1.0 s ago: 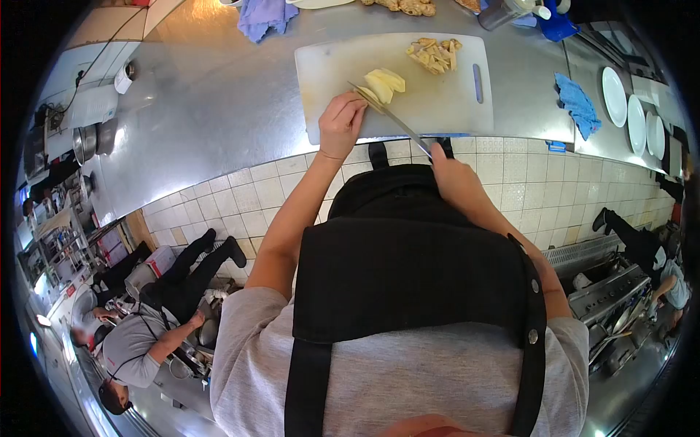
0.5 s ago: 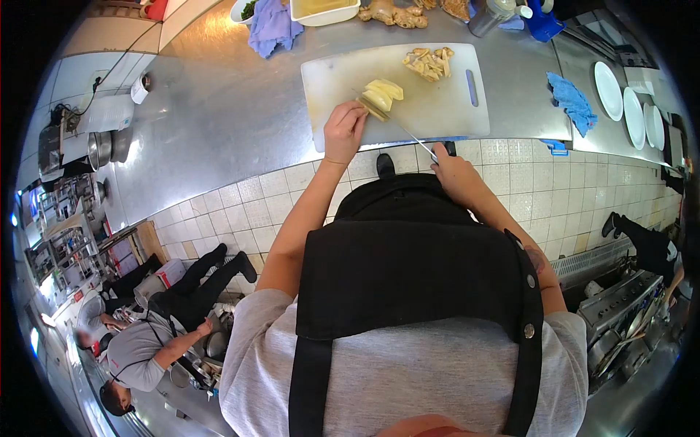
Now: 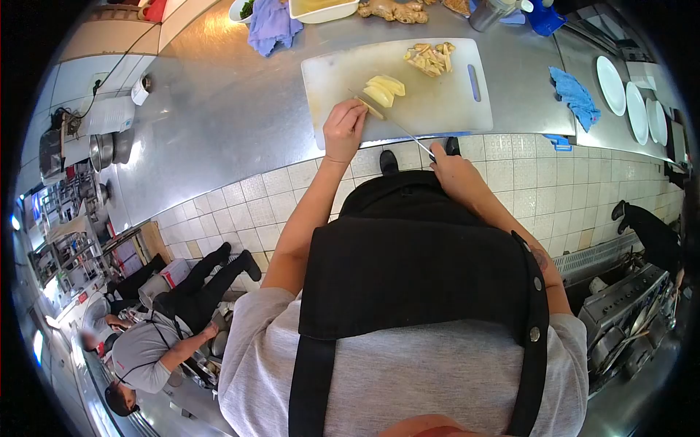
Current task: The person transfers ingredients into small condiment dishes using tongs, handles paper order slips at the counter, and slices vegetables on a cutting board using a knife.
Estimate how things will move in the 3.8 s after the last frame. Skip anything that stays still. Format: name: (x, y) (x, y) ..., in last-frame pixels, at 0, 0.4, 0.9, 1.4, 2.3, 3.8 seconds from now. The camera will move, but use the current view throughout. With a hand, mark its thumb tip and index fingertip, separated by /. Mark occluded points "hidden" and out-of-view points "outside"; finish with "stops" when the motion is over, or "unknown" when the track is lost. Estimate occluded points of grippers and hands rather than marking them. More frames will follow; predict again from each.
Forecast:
kitchen knife: (409, 134) (408, 134) (409, 143) (405, 138) (410, 142) (397, 125)
right hand: (433, 164)/(438, 155) (434, 164)/(438, 155) (441, 178)/(445, 169) (439, 171)/(440, 163) (450, 181)/(447, 170) (423, 152)/(429, 141)

